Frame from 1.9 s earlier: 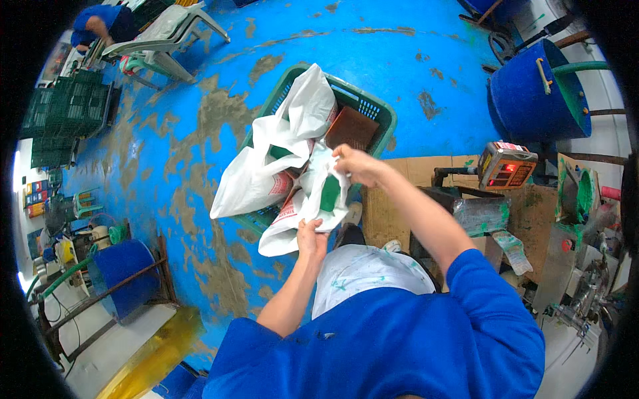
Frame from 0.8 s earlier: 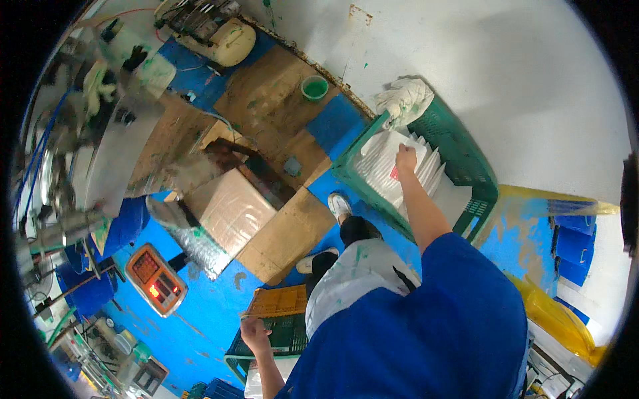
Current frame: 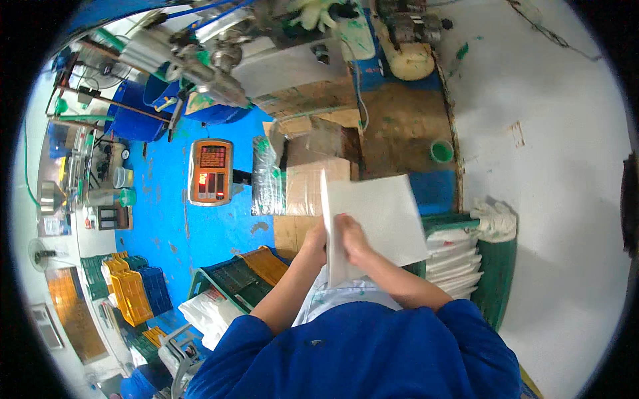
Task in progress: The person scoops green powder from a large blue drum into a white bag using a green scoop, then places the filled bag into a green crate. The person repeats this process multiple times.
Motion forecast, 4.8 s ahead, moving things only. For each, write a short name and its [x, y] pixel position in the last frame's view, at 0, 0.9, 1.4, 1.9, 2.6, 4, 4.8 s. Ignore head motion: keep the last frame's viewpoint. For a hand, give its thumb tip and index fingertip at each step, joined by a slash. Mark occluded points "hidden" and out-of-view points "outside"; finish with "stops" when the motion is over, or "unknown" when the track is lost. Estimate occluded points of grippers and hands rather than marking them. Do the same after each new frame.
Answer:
white bag with red print: [367, 221] [304, 134] [298, 141] stops
pale stained wiping glove: [315, 13] [315, 13] [315, 13] [315, 13] [315, 13] [239, 147] [266, 173]
left hand: [328, 214]/[338, 217] [279, 134]/[274, 132] [260, 123]/[270, 129] [242, 131]/[263, 134] [228, 226]/[244, 225] [252, 283]/[260, 289] [245, 279]/[250, 284]
right hand: [342, 213]/[335, 220] [326, 111]/[335, 118] [313, 112]/[324, 119] [322, 114]/[328, 122] [352, 83]/[356, 86] [242, 143]/[244, 142] [266, 179]/[268, 180]

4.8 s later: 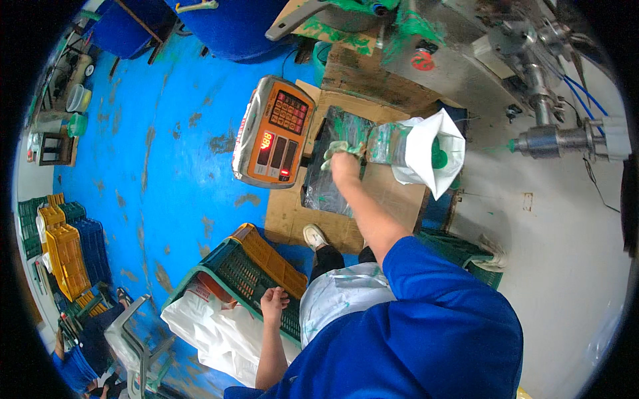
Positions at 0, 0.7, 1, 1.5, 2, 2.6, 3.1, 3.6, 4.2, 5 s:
pale stained wiping glove: [339, 152] [369, 139] [362, 182] [569, 99] stops
black-handled green ladle: [362, 2] [362, 2] [362, 2] [362, 2] [362, 2] outside outside [292, 30] [379, 199] [428, 147]
green pan with grey handle: [349, 6] [349, 6] [349, 6] [349, 6] [349, 6] [349, 6] outside outside [477, 189] [503, 227]
left hand: [278, 287]/[282, 291] [291, 292]/[294, 294] [298, 291]/[301, 296] [335, 288]/[332, 289] [365, 301]/[351, 289] outside outside outside/[264, 8] [394, 256]/[392, 262] [472, 185]/[459, 190]
right hand: [338, 161]/[338, 162] [364, 151]/[362, 150] [390, 183]/[391, 180] [575, 112]/[572, 105] [470, 286]/[465, 276] [391, 173]/[380, 159] outside [333, 73]/[355, 97] [466, 278]/[465, 273] [496, 287]/[498, 290]

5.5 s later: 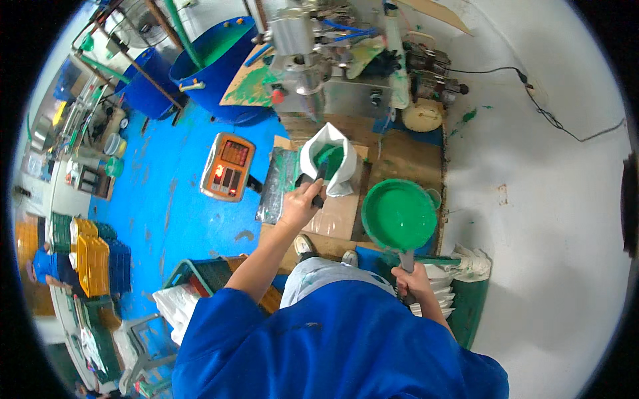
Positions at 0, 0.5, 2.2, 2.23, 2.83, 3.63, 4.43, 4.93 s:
white bag with red print: [329, 160] [329, 160] [316, 181] [311, 188] [169, 297] [198, 297] hidden hidden
white bag: hidden hidden hidden hidden hidden hidden [440, 295] [449, 240]
black-handled green ladle: [319, 174] [274, 183] [236, 81] stops
green pan with grey handle: [399, 214] [341, 194] [249, 82] stops
left hand: [321, 187]/[318, 181] [229, 194]/[233, 199] [299, 200]/[299, 199] [294, 205]/[294, 204] [165, 323]/[167, 318] [189, 313]/[187, 316] [335, 251]/[327, 249] [420, 248]/[414, 246]
right hand: [393, 269]/[401, 275] [348, 255]/[359, 259] [337, 156]/[334, 149] [333, 164]/[329, 156] [156, 274]/[158, 270] [176, 260]/[172, 256] [436, 291]/[433, 294] [426, 254]/[426, 249]

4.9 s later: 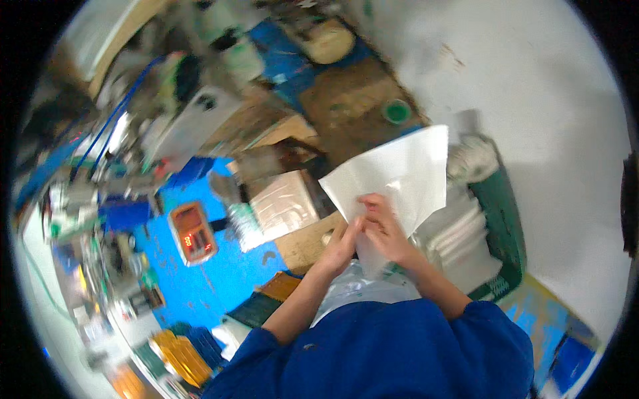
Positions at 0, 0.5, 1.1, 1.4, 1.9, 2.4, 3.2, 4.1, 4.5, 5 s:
white bag: [391, 185] [236, 218] [239, 183] [235, 180] [232, 194] [240, 196] hidden hidden hidden hidden
green crate of white bags: [245, 321] [245, 321] [245, 321] [245, 321] [245, 321] [245, 321] [245, 321] [322, 379] outside outside
left hand: [356, 221]/[359, 215] [220, 213]/[228, 211] [226, 180]/[222, 172] [249, 191]/[253, 175] [251, 270]/[251, 268] [293, 310]/[296, 312] [308, 359]/[304, 349] [350, 380]/[351, 377] outside outside
right hand: [364, 226]/[363, 220] [227, 193]/[240, 197] [249, 149]/[260, 154] [234, 158]/[243, 159] [236, 156]/[239, 165] [249, 154]/[249, 166] [228, 327]/[232, 319] [281, 359]/[280, 356] [308, 393]/[308, 391] outside

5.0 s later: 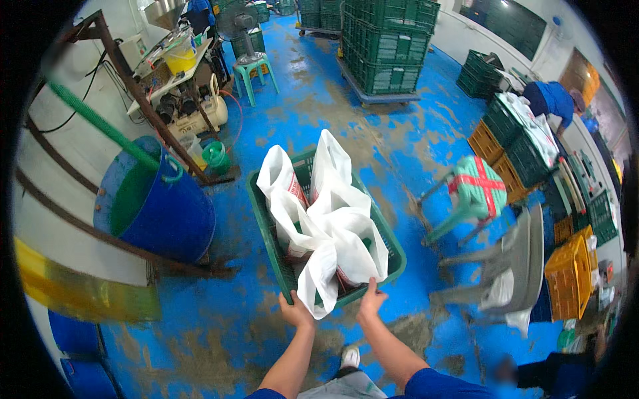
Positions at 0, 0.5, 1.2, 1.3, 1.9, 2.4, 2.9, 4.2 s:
green crate of white bags: [324, 227] [325, 131] [314, 71] [315, 66] [318, 47] [357, 7] stops
trolley stacked with green crates: [387, 48] [387, 48] [387, 48] [387, 48] [387, 48] [387, 48] [490, 24] [476, 13]
left hand: [293, 291]/[283, 291] [287, 155]/[279, 155] [283, 76]/[278, 76] [284, 68]/[280, 68] [290, 43]/[288, 43] [334, 9]/[333, 10] outside outside
right hand: [371, 279]/[376, 290] [370, 147]/[377, 148] [339, 77]/[345, 78] [338, 69]/[344, 71] [332, 43]/[336, 46] outside outside outside

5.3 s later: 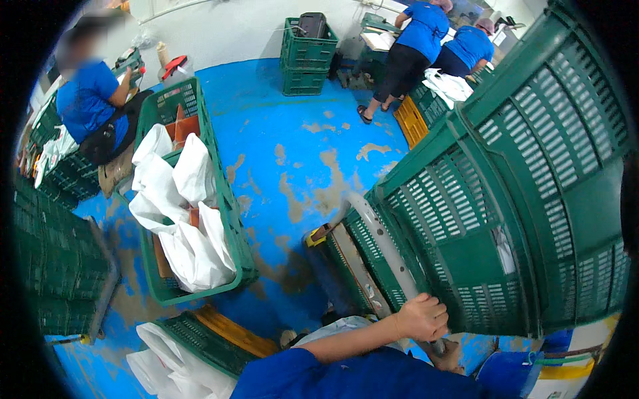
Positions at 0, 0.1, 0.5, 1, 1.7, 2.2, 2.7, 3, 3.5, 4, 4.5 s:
green crate of white bags: [190, 359] [190, 359] [190, 359] [190, 359] [190, 359] [199, 343] [255, 354] [279, 376] [297, 363] [289, 254] [277, 131]
trolley stacked with green crates: [484, 219] [487, 213] [492, 182] [496, 173] [485, 186] [495, 202] stops
left hand: [444, 324]/[437, 322] [447, 311]/[439, 308] [456, 244]/[449, 240] [451, 224]/[448, 219] [242, 350]/[224, 351] [239, 325]/[235, 326] [325, 369]/[313, 364] outside outside [321, 330]/[315, 330] [254, 189]/[247, 185]
right hand: [425, 351]/[432, 349] [430, 339]/[438, 337] [446, 278]/[455, 279] [445, 254]/[452, 252] [494, 220]/[501, 218] [458, 198]/[467, 178] [300, 312]/[291, 312] [330, 344]/[329, 341] [354, 351]/[344, 347] [351, 294]/[363, 271] [327, 144]/[340, 132]

